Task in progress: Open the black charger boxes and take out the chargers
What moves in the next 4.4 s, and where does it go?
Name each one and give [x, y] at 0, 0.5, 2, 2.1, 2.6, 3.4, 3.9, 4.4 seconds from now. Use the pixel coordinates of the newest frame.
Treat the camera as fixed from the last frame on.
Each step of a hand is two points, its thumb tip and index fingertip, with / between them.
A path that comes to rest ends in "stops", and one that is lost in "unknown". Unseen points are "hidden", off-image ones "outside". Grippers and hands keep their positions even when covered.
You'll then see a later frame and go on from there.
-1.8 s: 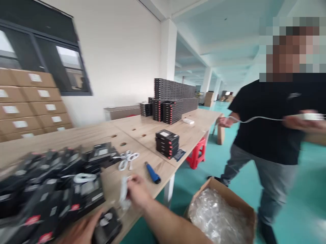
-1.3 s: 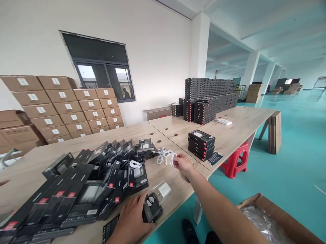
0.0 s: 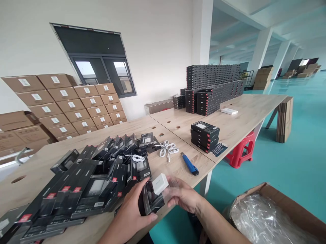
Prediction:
black charger box: [151, 199] [157, 172] [152, 184] [152, 184] [153, 185] [156, 187] [171, 170] [198, 129]
white charger in clear tray: [160, 184] [160, 157] [151, 185] [151, 186] [152, 185] [154, 186] [167, 166] hidden
left hand: [149, 211]/[148, 177] [165, 179]/[145, 160] [140, 180]/[140, 172] [141, 180]/[145, 175] [141, 176]/[147, 173] [144, 181]/[149, 176] [154, 170]/[151, 159] [165, 192]/[170, 187]
right hand: [165, 190]/[161, 180] [167, 159]/[162, 162] [156, 173]/[153, 172] [155, 178]/[151, 174] [155, 173]/[153, 173] [160, 175]/[156, 175] [180, 183]/[176, 161] [199, 133]/[199, 124]

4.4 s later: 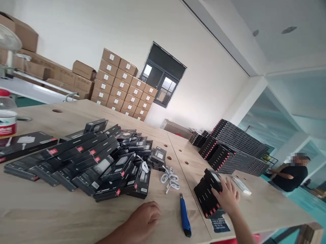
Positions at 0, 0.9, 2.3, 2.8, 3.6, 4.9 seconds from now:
black charger box: [140, 181] [145, 200] [158, 190] [162, 197] [155, 193] hidden
blue utility knife: [184, 216] [186, 206] [189, 206] [184, 210] [160, 221] [158, 200]
left hand: [153, 222]/[161, 220] [157, 194]/[163, 187] [165, 176]/[155, 163] [163, 181]/[162, 176] [153, 178]/[163, 184] unknown
right hand: [215, 186]/[218, 177] [184, 209]/[186, 205] [187, 203]/[184, 201] [178, 211]/[176, 205] [162, 230]/[162, 218] [160, 208]/[160, 196]

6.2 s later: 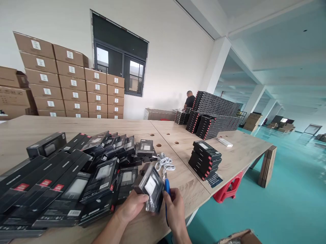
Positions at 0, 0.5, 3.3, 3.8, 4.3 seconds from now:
black charger box: [151, 188] [153, 189] hidden [165, 174] [165, 187]
blue utility knife: [167, 190] [183, 176] [191, 187] stops
clear plastic wrap: [152, 203] [154, 197] hidden outside outside
left hand: [150, 198]/[157, 183] [145, 177]/[156, 184] unknown
right hand: [168, 189]/[168, 192] [175, 182]/[179, 183] unknown

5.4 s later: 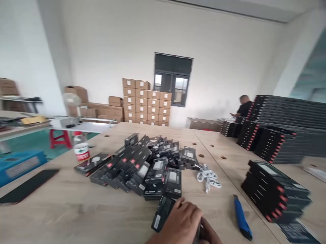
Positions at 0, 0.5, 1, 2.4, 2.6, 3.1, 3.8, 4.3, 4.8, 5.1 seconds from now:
black charger box: [188, 227] [198, 224] [189, 219] [181, 221] [179, 219] [180, 222] [186, 213] [191, 205] [202, 209] [203, 194]
white charger in clear tray: hidden hidden hidden hidden hidden hidden [204, 204] [204, 204] [217, 204] [205, 173]
coiled white cable: hidden hidden hidden [181, 215] [182, 213] [189, 201] [192, 164] stops
left hand: [201, 231]/[201, 218] [196, 227]/[195, 215] [188, 232]/[187, 203] [180, 242]/[182, 199] [177, 243]/[182, 201] [178, 243]/[181, 205] [183, 228]/[185, 191] [186, 219]/[194, 186] [198, 225]/[202, 183] [212, 200]/[188, 166]

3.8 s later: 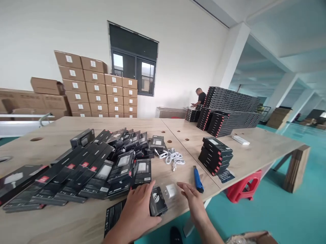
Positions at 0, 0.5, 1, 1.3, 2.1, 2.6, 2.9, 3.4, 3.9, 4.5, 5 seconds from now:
black charger box: [157, 202] [161, 193] [170, 193] [170, 180] [170, 185] [170, 182] [170, 184] [169, 184] [178, 174] [214, 142] [218, 142]
white charger in clear tray: [171, 191] [171, 191] [181, 184] [171, 160] [168, 185] [169, 182] [168, 185] [167, 186] [174, 170] hidden hidden
left hand: [154, 216]/[155, 182] [157, 208]/[163, 175] [167, 208]/[170, 170] [178, 182]/[157, 158] [167, 167]/[163, 161] [163, 174]/[163, 175] [164, 176]/[166, 172] [161, 179]/[165, 175] [162, 167]/[161, 159] [168, 186]/[170, 179] [168, 187]/[170, 186]
right hand: [184, 184]/[180, 184] [185, 178]/[186, 173] [177, 195]/[172, 183] [178, 163]/[174, 160] [183, 164]/[182, 164] [179, 176]/[180, 174] [176, 175]/[175, 172] [179, 178]/[175, 176] unknown

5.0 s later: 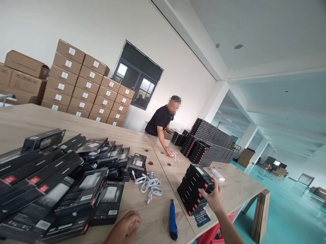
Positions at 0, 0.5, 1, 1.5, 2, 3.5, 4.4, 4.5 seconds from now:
black charger box: [138, 163] [138, 163] [138, 163] [138, 163] [141, 162] [140, 195] [140, 199] [139, 199]
blue utility knife: [173, 220] [173, 220] [173, 220] [172, 211] [171, 207] [176, 207] [148, 224] [147, 223]
left hand: [138, 229]/[141, 227] [138, 229]/[140, 227] [137, 227]/[140, 227] [136, 231]/[141, 227] [147, 166]/[145, 160] [144, 205]/[149, 195] [133, 189]/[144, 190] [133, 190]/[143, 190]
right hand: [201, 186]/[211, 177] [202, 189]/[211, 177] [201, 187]/[215, 178] [167, 218]/[168, 204] [168, 214]/[168, 201] [163, 208]/[157, 213] [150, 240]/[152, 219] [149, 239]/[151, 219]

